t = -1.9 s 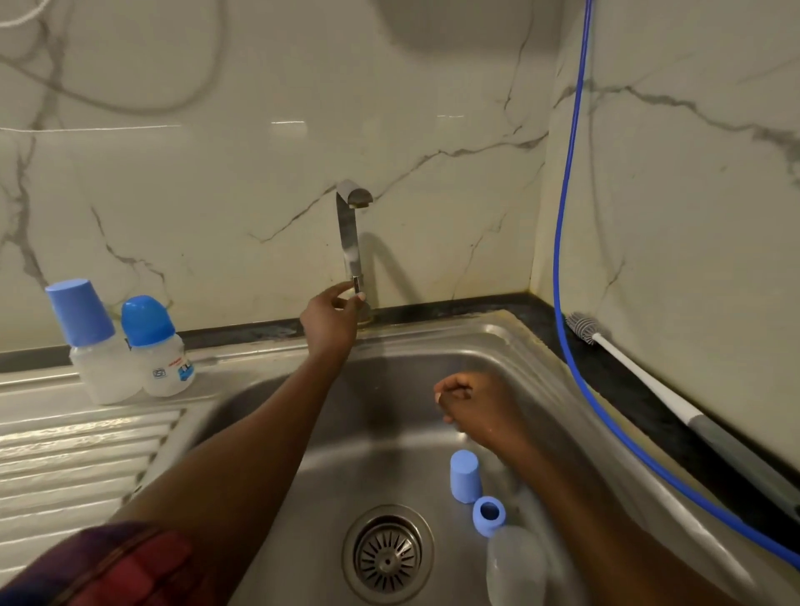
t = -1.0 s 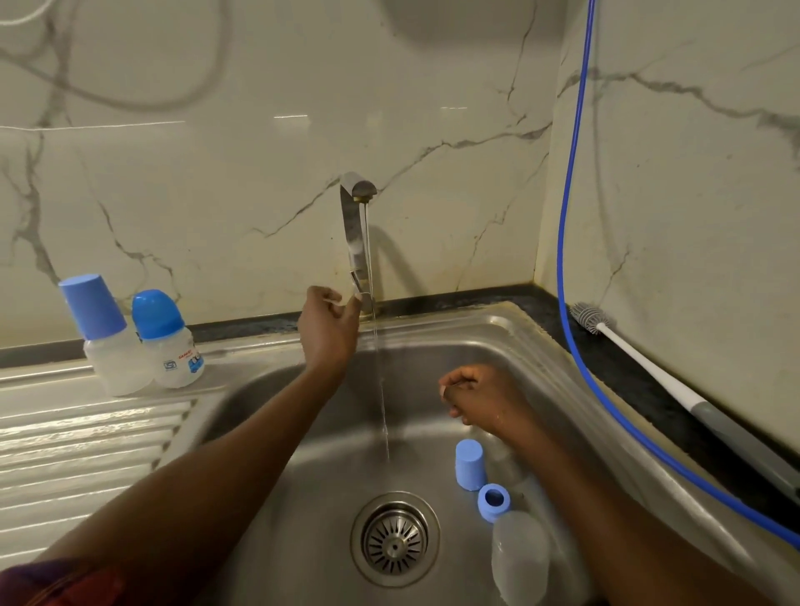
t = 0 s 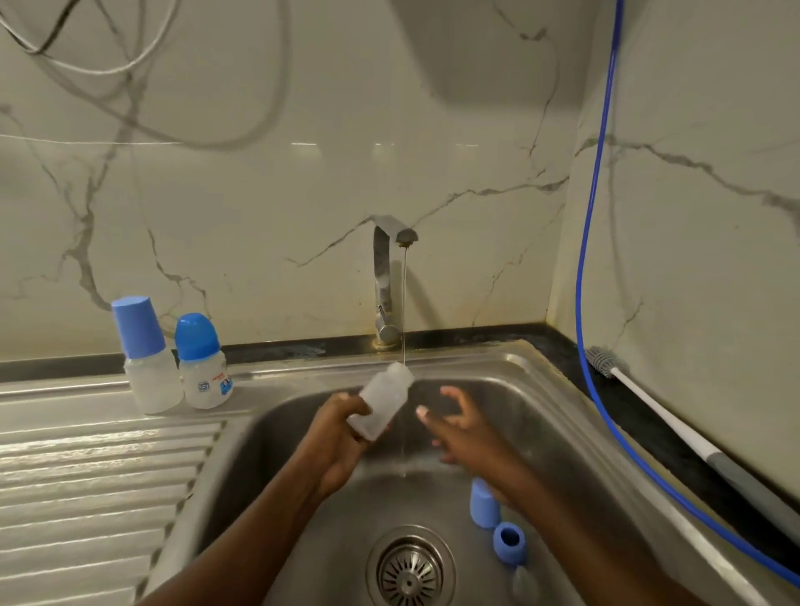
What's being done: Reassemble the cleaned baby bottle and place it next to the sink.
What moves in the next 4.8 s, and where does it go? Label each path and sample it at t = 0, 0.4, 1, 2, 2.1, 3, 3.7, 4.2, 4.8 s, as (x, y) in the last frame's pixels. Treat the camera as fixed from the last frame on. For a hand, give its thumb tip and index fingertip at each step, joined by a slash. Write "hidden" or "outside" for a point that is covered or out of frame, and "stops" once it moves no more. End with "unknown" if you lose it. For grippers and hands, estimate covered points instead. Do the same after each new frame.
clear baby bottle body: (380, 401) (410, 409) (395, 398) (399, 414) (399, 411) (413, 399) (400, 399) (402, 405) (385, 421)
left hand: (374, 411)/(373, 395) (409, 441)/(396, 413) (408, 438)/(394, 399) (422, 448)/(407, 409) (416, 445)/(401, 409) (419, 441)/(400, 395) (409, 432)/(392, 386) (418, 449)/(389, 383) (359, 420)/(371, 419)
right hand: (417, 410)/(437, 387) (390, 406)/(421, 371) (380, 406)/(394, 358) (372, 406)/(397, 374) (381, 403)/(401, 374) (409, 396)/(420, 358) (399, 406)/(413, 374) (392, 419)/(412, 383) (386, 429)/(396, 386)

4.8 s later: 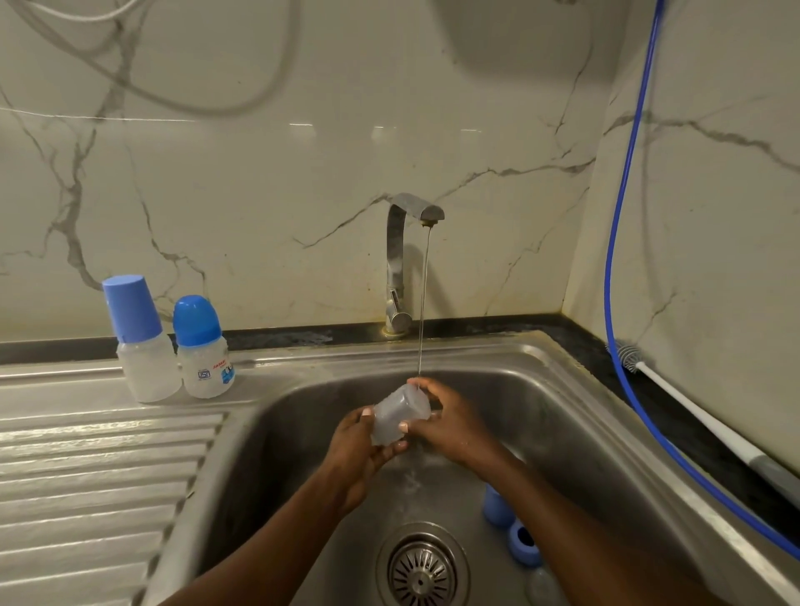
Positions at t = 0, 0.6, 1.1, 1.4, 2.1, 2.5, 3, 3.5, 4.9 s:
clear baby bottle body: (399, 414) (418, 425) (418, 400) (421, 385) (424, 435) (450, 481) outside (531, 603) (531, 603)
clear bottle nipple: (540, 586) (540, 586) (540, 586) (540, 586) (540, 586) (540, 586) hidden hidden (404, 404)
left hand: (371, 412)/(383, 411) (426, 432)/(411, 399) (435, 436)/(417, 390) (430, 434)/(409, 392) (369, 425)/(360, 381) (370, 424)/(362, 378) (384, 430)/(384, 382) (392, 430)/(386, 383) (404, 417)/(408, 394)
right hand: (400, 423)/(410, 377) (406, 459)/(414, 415) (403, 411)/(415, 367) (410, 409)/(424, 369) (418, 444)/(422, 415) (448, 478)/(425, 446) outside/(499, 575) (470, 528)/(479, 515) (407, 401)/(407, 397)

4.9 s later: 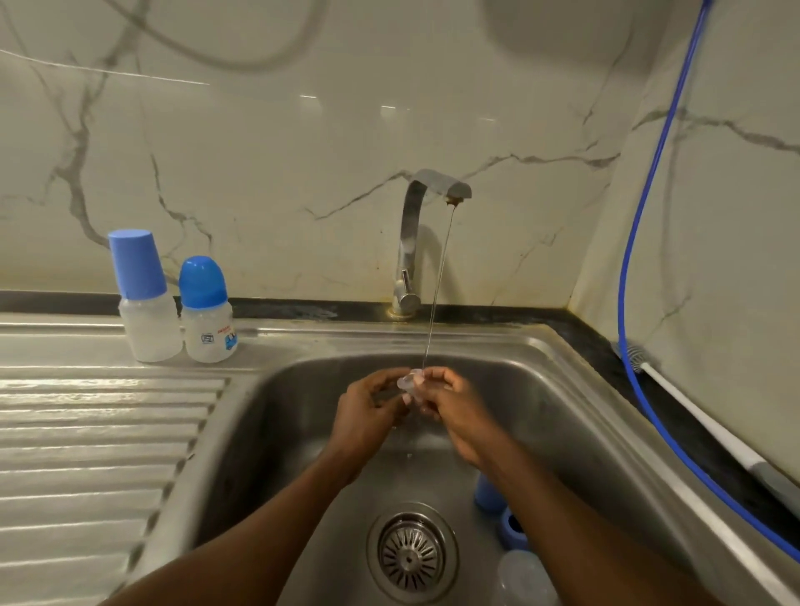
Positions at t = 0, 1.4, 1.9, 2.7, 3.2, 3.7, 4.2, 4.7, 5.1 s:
clear bottle nipple: (410, 384) (423, 372) (421, 381) (416, 384) (468, 363) (504, 468) hidden hidden hidden
blue screw ring: (512, 530) (512, 530) (512, 530) (512, 530) (512, 530) (512, 530) (512, 530) (512, 530) (533, 536)
left hand: (408, 397)/(413, 375) (408, 412)/(425, 388) (412, 418)/(421, 387) (402, 405)/(401, 362) (385, 404)/(388, 359) (386, 411)/(387, 362) (392, 414)/(393, 367) stops
right hand: (411, 382)/(411, 378) (414, 377)/(412, 357) (407, 376)/(409, 369) (406, 385)/(407, 364) (465, 371)/(474, 354) (508, 465)/(499, 456) (552, 577)/(544, 562) (522, 498)/(547, 497) (516, 532)/(532, 520)

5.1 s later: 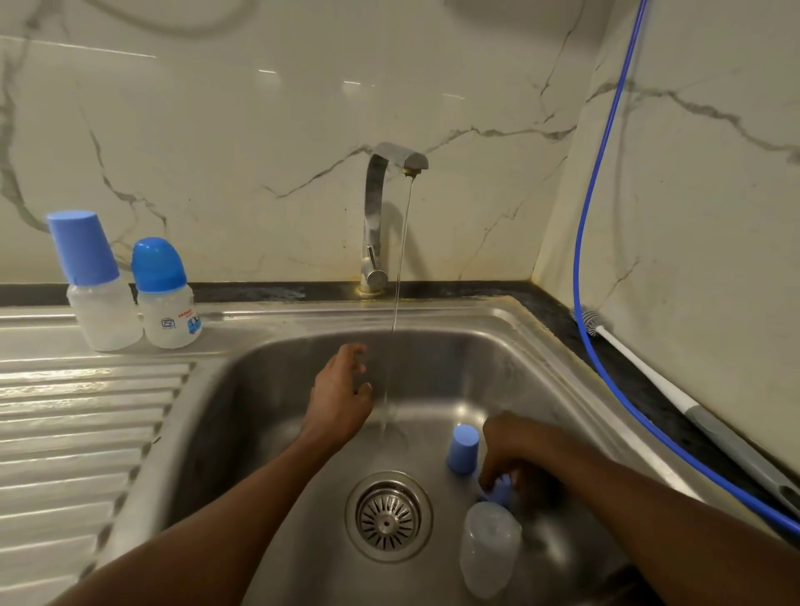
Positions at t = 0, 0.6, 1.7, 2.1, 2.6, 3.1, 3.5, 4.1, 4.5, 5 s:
blue screw ring: (498, 489) (380, 346) (399, 354) (388, 360) (388, 363) (402, 357) (384, 359) (393, 345) (394, 375) (444, 358)
left hand: (366, 386)/(365, 346) (384, 375)/(383, 340) (387, 393)/(384, 368) (389, 380)/(393, 349) (386, 373)/(388, 357) (386, 386)/(396, 352) (384, 374)/(383, 340) (355, 384)/(348, 338) (361, 383)/(352, 341) (356, 386)/(354, 341)
right hand: (484, 488)/(499, 476) (388, 370)/(383, 348) (390, 359)/(394, 343) (381, 370)/(378, 336) (398, 342)/(387, 339) (384, 366)/(391, 347) (391, 349)/(378, 344) (378, 364)/(386, 332) (387, 382)/(388, 373) (432, 369)/(436, 351)

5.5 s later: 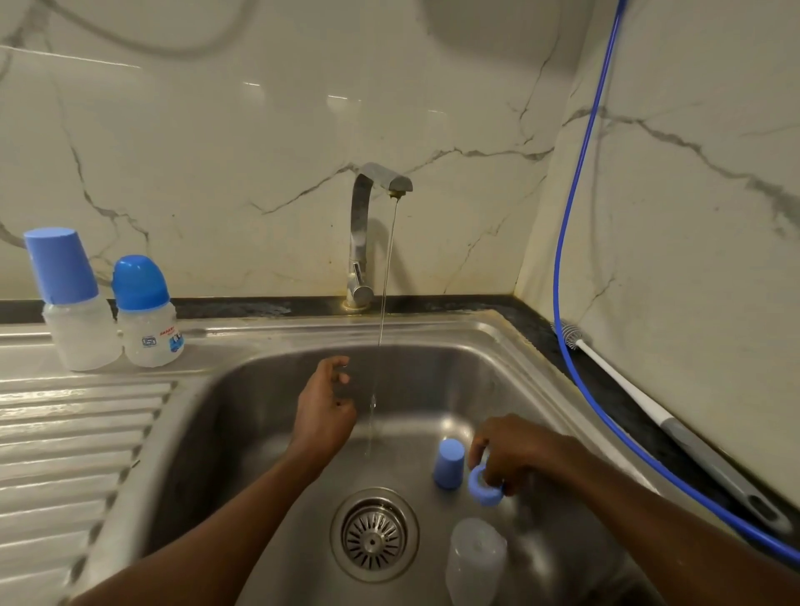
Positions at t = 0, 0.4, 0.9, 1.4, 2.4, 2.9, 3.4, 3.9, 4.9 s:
blue screw ring: (485, 485) (361, 533) (380, 543) (387, 435) (454, 508) (465, 515) stops
blue bottle cap: (449, 462) (449, 462) (449, 462) (449, 462) (449, 462) (449, 462) (364, 369) (373, 371) (383, 366)
left hand: (345, 409)/(347, 361) (345, 407)/(348, 360) (350, 391)/(345, 357) (345, 391)/(340, 361) (355, 378)/(346, 361) (358, 381)/(347, 361) (369, 381)/(357, 357) (383, 403)/(378, 364) (382, 401)/(385, 388)
right hand: (493, 478)/(477, 469) (477, 469)/(471, 475) (371, 548)/(380, 527) (390, 450)/(373, 425) (464, 514)/(443, 493) (456, 448)/(450, 418) (366, 397)/(375, 368) (357, 377)/(370, 359) (351, 375)/(368, 343)

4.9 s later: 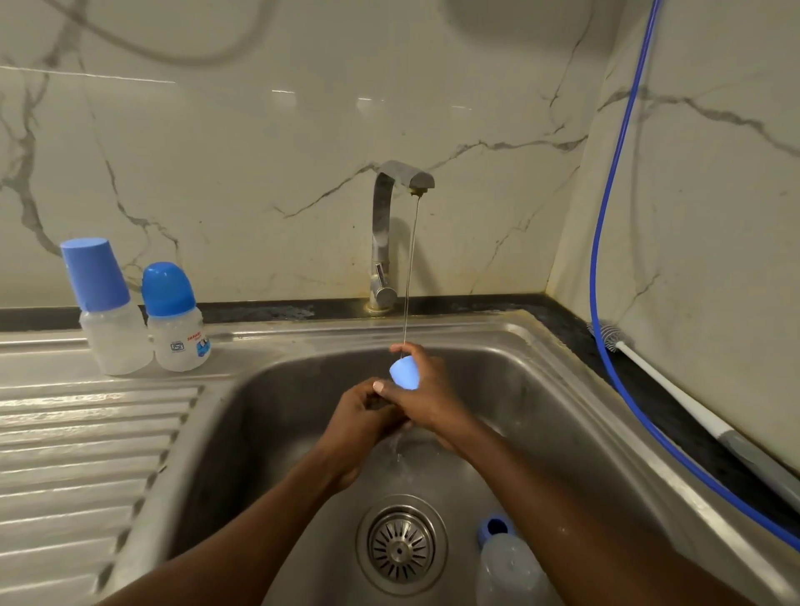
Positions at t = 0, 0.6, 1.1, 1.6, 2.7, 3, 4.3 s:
blue bottle cap: (405, 372) (393, 377) (403, 375) (418, 374) (482, 474) (483, 494) (479, 489)
left hand: (405, 407)/(409, 393) (394, 410)/(404, 385) (399, 414)/(412, 387) (391, 419)/(387, 372) (364, 393)/(356, 353) (364, 382)/(358, 346) (371, 267)/(382, 270)
right hand: (374, 380)/(391, 347) (378, 393)/(380, 353) (387, 368)/(402, 356) (401, 391)/(412, 361) (485, 486)/(478, 460) (462, 492)/(479, 446) (451, 386)/(471, 406)

